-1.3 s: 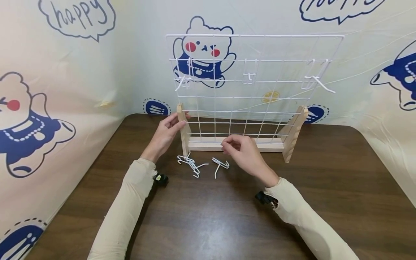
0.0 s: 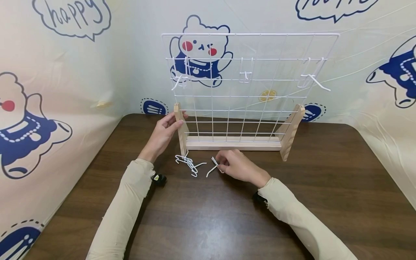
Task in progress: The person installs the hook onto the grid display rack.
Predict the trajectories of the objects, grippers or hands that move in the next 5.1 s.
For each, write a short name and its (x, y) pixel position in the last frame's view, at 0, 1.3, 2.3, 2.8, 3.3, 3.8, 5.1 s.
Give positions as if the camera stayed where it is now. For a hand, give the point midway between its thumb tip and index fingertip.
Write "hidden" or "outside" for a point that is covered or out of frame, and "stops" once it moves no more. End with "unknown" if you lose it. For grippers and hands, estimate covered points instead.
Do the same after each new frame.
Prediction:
white wire hook: (215, 165) (222, 164) (224, 171) (227, 172) (224, 168) (225, 167) (225, 162)
right hand: (211, 164) (218, 164) (213, 168) (217, 171) (217, 168) (222, 166) (222, 162)

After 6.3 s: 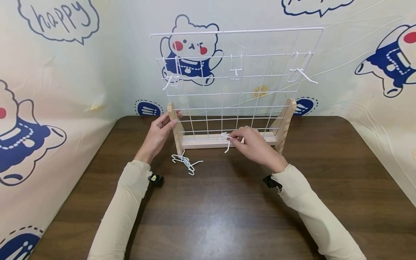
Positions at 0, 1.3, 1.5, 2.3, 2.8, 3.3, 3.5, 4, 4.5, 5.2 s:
white wire hook: (228, 140) (247, 124) stops
white wire hook: (190, 166) (190, 166) (190, 166) (190, 166) (190, 166) (190, 166) (190, 166) (190, 166) (190, 165) (192, 176)
right hand: (223, 140) (241, 122) (241, 124) (241, 134) (233, 149) (219, 159) (211, 160) (186, 156) (184, 164) (191, 177)

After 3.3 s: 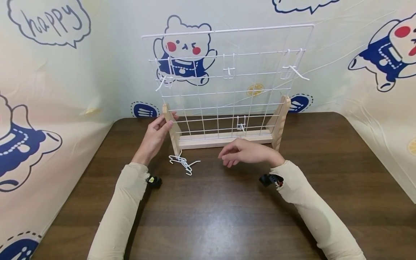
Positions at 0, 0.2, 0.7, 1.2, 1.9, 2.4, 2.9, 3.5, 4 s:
white wire hook: (188, 166) (188, 166) (188, 166) (187, 166) (189, 176) (186, 177) (190, 181) (194, 172) (193, 163)
right hand: (215, 159) (207, 160) (182, 157) (181, 164) (187, 177) (184, 177) (186, 179) (190, 171) (190, 163)

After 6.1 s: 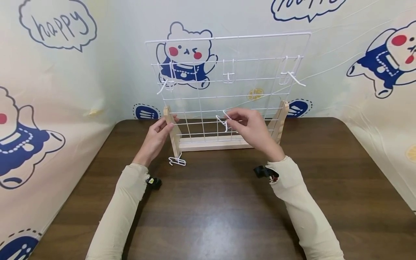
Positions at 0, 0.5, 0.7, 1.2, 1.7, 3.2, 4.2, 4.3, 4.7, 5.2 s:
white wire hook: (224, 121) (240, 112) (246, 109) (260, 104) (263, 102) (259, 104) stops
right hand: (219, 120) (236, 109) (242, 107) (255, 102) (257, 99) (243, 123) (226, 130) (225, 132) (214, 139) (204, 143)

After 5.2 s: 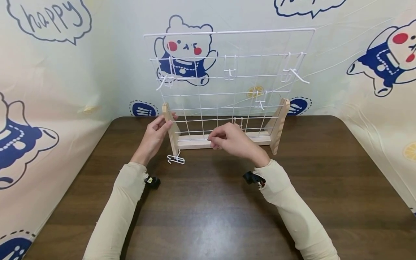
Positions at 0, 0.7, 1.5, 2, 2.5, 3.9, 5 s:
white wire hook: (176, 159) (176, 159) (176, 159) (175, 159) (176, 159) (182, 156) (197, 151)
right hand: (204, 141) (185, 142) (173, 156) (170, 161) (172, 163) (179, 151) (191, 146)

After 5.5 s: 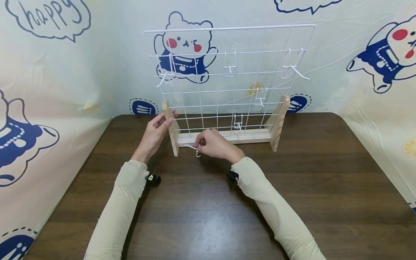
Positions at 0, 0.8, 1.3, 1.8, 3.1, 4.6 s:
white wire hook: (196, 149) (202, 152) (201, 133) (201, 124) (195, 118) (194, 115)
right hand: (191, 147) (202, 148) (197, 138) (196, 128) (188, 118) (187, 131)

